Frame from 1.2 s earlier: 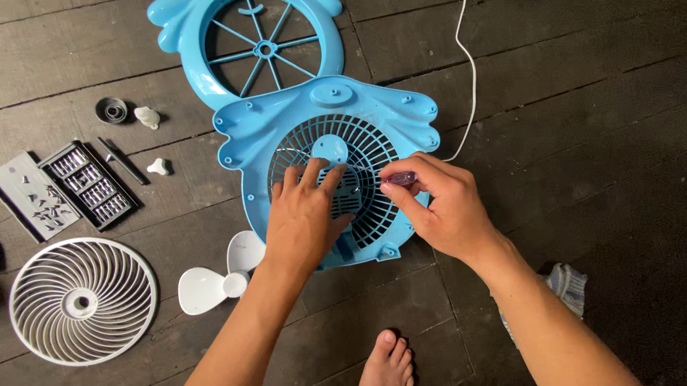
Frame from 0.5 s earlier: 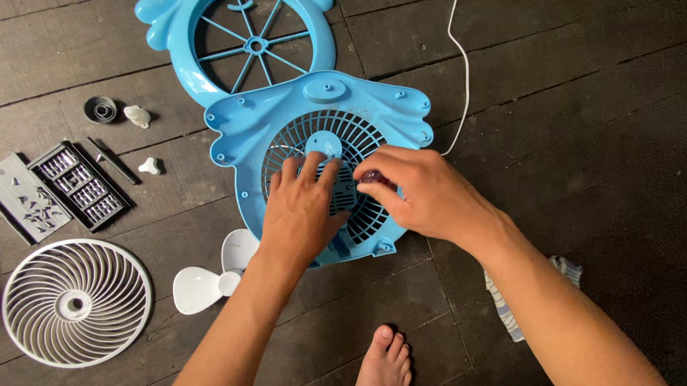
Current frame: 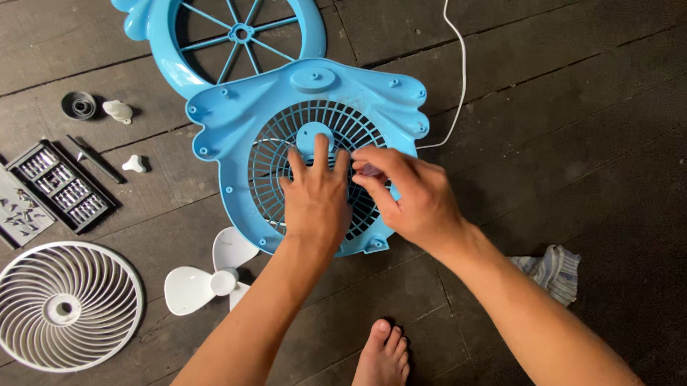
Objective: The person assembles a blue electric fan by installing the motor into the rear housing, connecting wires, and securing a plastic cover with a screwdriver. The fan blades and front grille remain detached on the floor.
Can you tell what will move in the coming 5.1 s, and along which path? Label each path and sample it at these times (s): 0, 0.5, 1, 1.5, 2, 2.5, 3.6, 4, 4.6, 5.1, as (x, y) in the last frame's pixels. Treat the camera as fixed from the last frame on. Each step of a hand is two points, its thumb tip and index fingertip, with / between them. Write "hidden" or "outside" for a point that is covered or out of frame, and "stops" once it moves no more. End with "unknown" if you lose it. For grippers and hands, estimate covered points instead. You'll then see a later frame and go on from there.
purple-handled screwdriver: (368, 170) (368, 178) (365, 176) (360, 176) (362, 180) (362, 177) (361, 168) (355, 160) (353, 169) (354, 174)
left hand: (338, 206)/(338, 155) (338, 201)/(341, 159) (349, 206)/(333, 154) (346, 206)/(331, 156) (351, 203)/(329, 155) (347, 204)/(328, 156) (350, 185)/(358, 160) (353, 183)/(348, 159) (352, 185)/(353, 165) (353, 190)/(362, 166)
right hand: (358, 174)/(363, 150) (363, 179)/(362, 152) (357, 167)/(361, 151) (364, 179)/(361, 159) (352, 174)/(361, 157) (355, 186)/(383, 168) (348, 181)/(376, 165) (357, 170)/(376, 162) (350, 182)/(369, 159) (354, 193)/(371, 169)

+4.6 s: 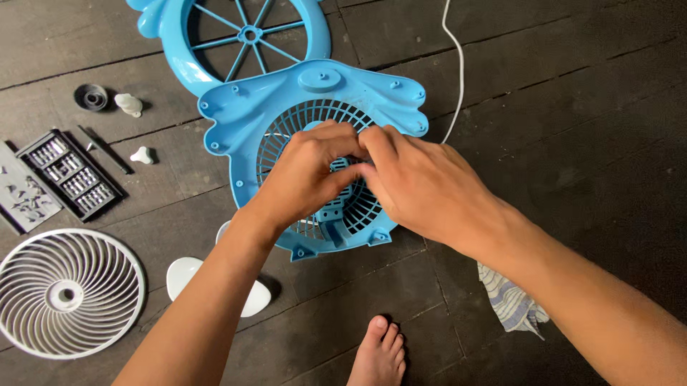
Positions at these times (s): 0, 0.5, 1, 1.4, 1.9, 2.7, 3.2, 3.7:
purple-handled screwdriver: (365, 160) (367, 164) (369, 168) (370, 173) (370, 171) (367, 180) (361, 190) (364, 187)
left hand: (363, 176)/(365, 157) (364, 181)/(373, 158) (364, 181)/(367, 162) (365, 188)/(377, 165) (366, 189)/(366, 168) (333, 188)/(328, 149) (260, 177)/(255, 175) (263, 182)/(260, 179)
right hand: (363, 172)/(382, 151) (367, 182)/(384, 160) (373, 177)/(383, 164) (372, 183)/(389, 167) (368, 178)/(387, 171) (362, 185)/(372, 169) (367, 197)/(377, 178) (377, 201)/(378, 176)

